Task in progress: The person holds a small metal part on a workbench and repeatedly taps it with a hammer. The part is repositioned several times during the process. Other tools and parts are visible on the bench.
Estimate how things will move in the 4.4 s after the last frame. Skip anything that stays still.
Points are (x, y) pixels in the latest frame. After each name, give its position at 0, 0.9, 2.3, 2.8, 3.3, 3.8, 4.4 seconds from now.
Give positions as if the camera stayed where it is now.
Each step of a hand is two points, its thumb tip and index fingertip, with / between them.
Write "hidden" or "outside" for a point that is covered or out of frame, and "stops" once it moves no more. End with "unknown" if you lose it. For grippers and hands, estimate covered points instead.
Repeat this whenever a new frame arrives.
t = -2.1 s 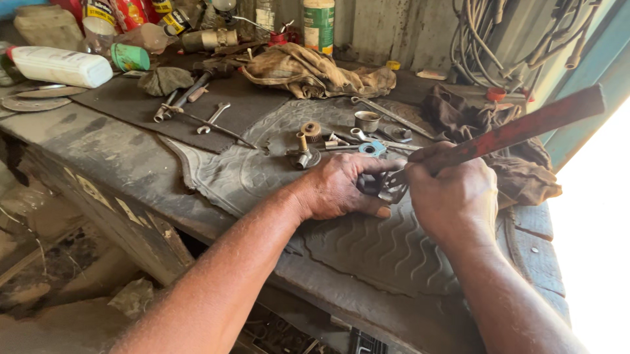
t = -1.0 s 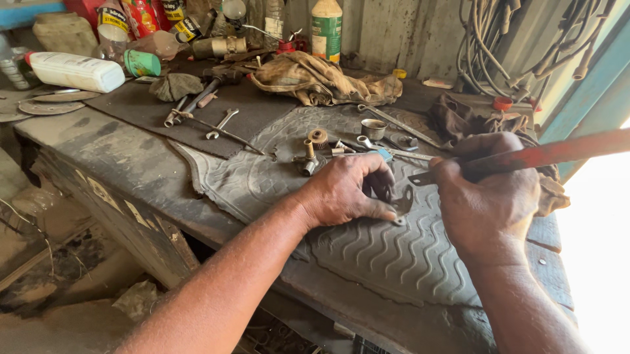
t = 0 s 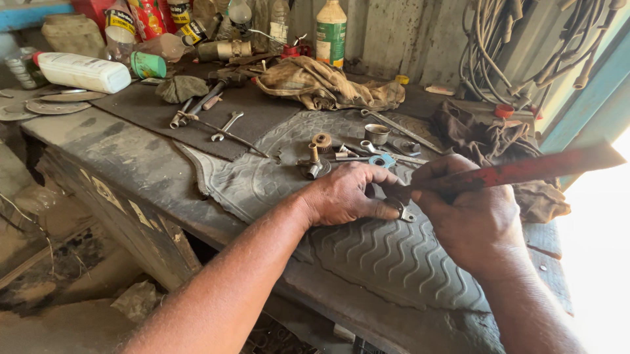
red hacksaw blade: (507, 174) (514, 176) (537, 176) (534, 179) (534, 176) (527, 181) (533, 177)
right hand: (416, 194)/(423, 183) (427, 194)/(429, 183) (443, 197)/(441, 188) (442, 194)/(437, 188) (446, 193)/(444, 183) (436, 200)/(436, 190) (444, 198)/(444, 188)

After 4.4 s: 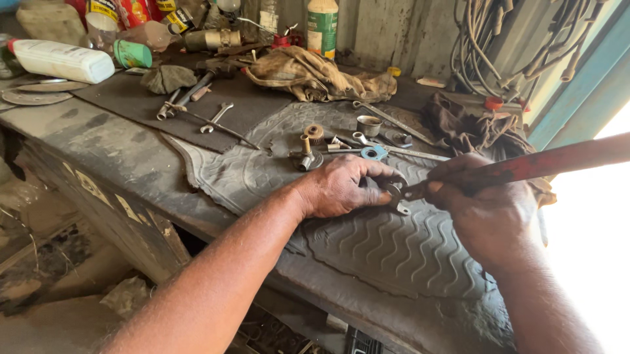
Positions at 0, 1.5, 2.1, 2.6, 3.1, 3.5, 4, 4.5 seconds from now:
red hacksaw blade: (522, 167) (547, 170) (505, 199) (492, 189) (504, 178) (505, 184) stops
left hand: (391, 203)/(401, 181) (383, 222)/(385, 184) (385, 217)/(392, 186) (386, 216)/(396, 186) (386, 217)/(396, 185) (385, 210)/(398, 182) stops
right hand: (435, 190)/(436, 180) (458, 171)/(463, 162) (405, 197)/(409, 192) (410, 200)/(416, 193) (411, 198)/(417, 191) (413, 194)/(419, 184) (408, 194)/(412, 185) (407, 197)/(409, 188)

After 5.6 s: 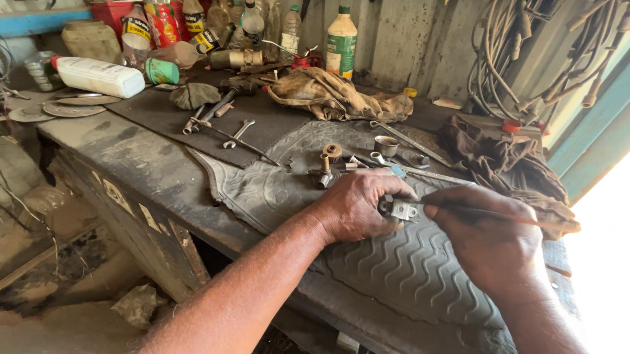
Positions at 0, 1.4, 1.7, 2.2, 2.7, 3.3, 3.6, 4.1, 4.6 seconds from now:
red hacksaw blade: (502, 216) (486, 223) (509, 229) (501, 223) (501, 230) (524, 214) (527, 215) (507, 218) (536, 209)
small metal bracket: (402, 209) (403, 207) (404, 209) (405, 208) (406, 210) (406, 222) (410, 220) stops
left hand: (400, 225)/(412, 196) (404, 224)/(410, 197) (402, 225)/(408, 198) (402, 223)/(408, 193) (403, 225)/(409, 195) (410, 237)/(416, 209) (405, 211)/(412, 204) (406, 215)/(408, 205) (400, 215)/(409, 191)
right hand: (425, 215)/(426, 210) (421, 216)/(425, 211) (430, 216)/(432, 204) (442, 216)/(441, 209) (438, 212)/(442, 204) (474, 212)/(472, 210) (449, 222)/(454, 220) (442, 227)/(441, 225) (474, 218)/(474, 207)

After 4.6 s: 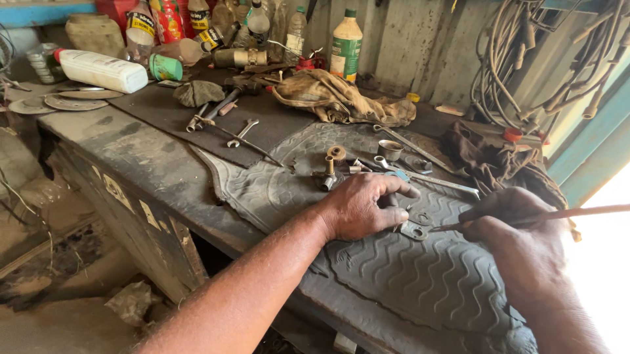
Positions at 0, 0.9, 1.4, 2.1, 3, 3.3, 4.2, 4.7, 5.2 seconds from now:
red hacksaw blade: (537, 217) (531, 224) (526, 223) (526, 233) (530, 237) (529, 236) (532, 235) (544, 228) (548, 226)
left hand: (402, 219)/(411, 196) (415, 224)/(418, 208) stops
right hand: (475, 225)/(475, 214) (457, 239)/(458, 232) (450, 236)/(452, 230) (443, 238)/(451, 236) (444, 245)/(449, 241) (439, 244)/(451, 240) (440, 243)/(452, 241) (468, 234)/(468, 225) (464, 234)/(466, 229)

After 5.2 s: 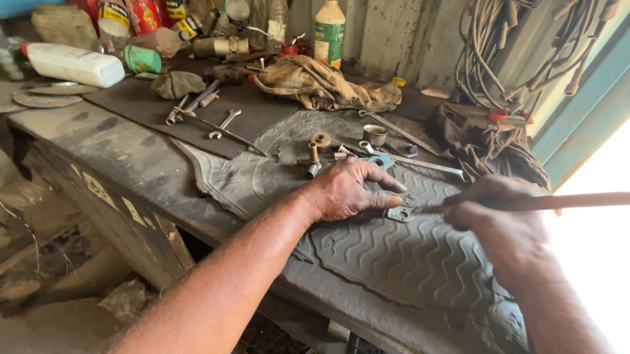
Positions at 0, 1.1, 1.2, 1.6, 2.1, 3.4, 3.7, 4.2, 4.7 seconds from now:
red hacksaw blade: (532, 204) (520, 196) (516, 188) (519, 200) (515, 199) (512, 205) (514, 204) (509, 191) (520, 198)
right hand: (450, 216)/(452, 210) (441, 210)/(443, 209) (435, 207)/(440, 206) (445, 220)/(449, 221) (435, 217)/(440, 219) (422, 218)/(432, 218) (423, 220)/(433, 218) (427, 213)/(437, 212) (434, 213)/(438, 212)

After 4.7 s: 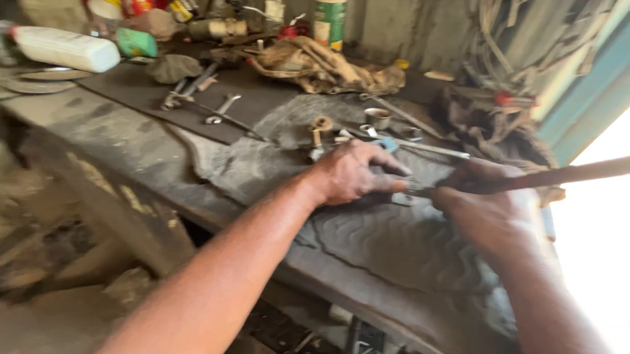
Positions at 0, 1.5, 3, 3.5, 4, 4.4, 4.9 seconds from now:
red hacksaw blade: (527, 181) (521, 174) (528, 180) (507, 172) (540, 183) (535, 179) (551, 181)
small metal bracket: (405, 194) (404, 194) (401, 194) (403, 194) (405, 196) (404, 195) (394, 184)
left hand: (404, 189)/(403, 174) (403, 192)/(401, 175) (400, 190)/(408, 175) (399, 189)/(404, 175) (403, 192)/(410, 176) (404, 192)/(411, 175) (391, 189)/(389, 174)
right hand: (438, 198)/(442, 196) (433, 190)/(443, 188) (428, 200)/(435, 203) (427, 193)/(435, 191) (454, 196)/(460, 194) (444, 194)/(444, 193) (459, 179)/(463, 179)

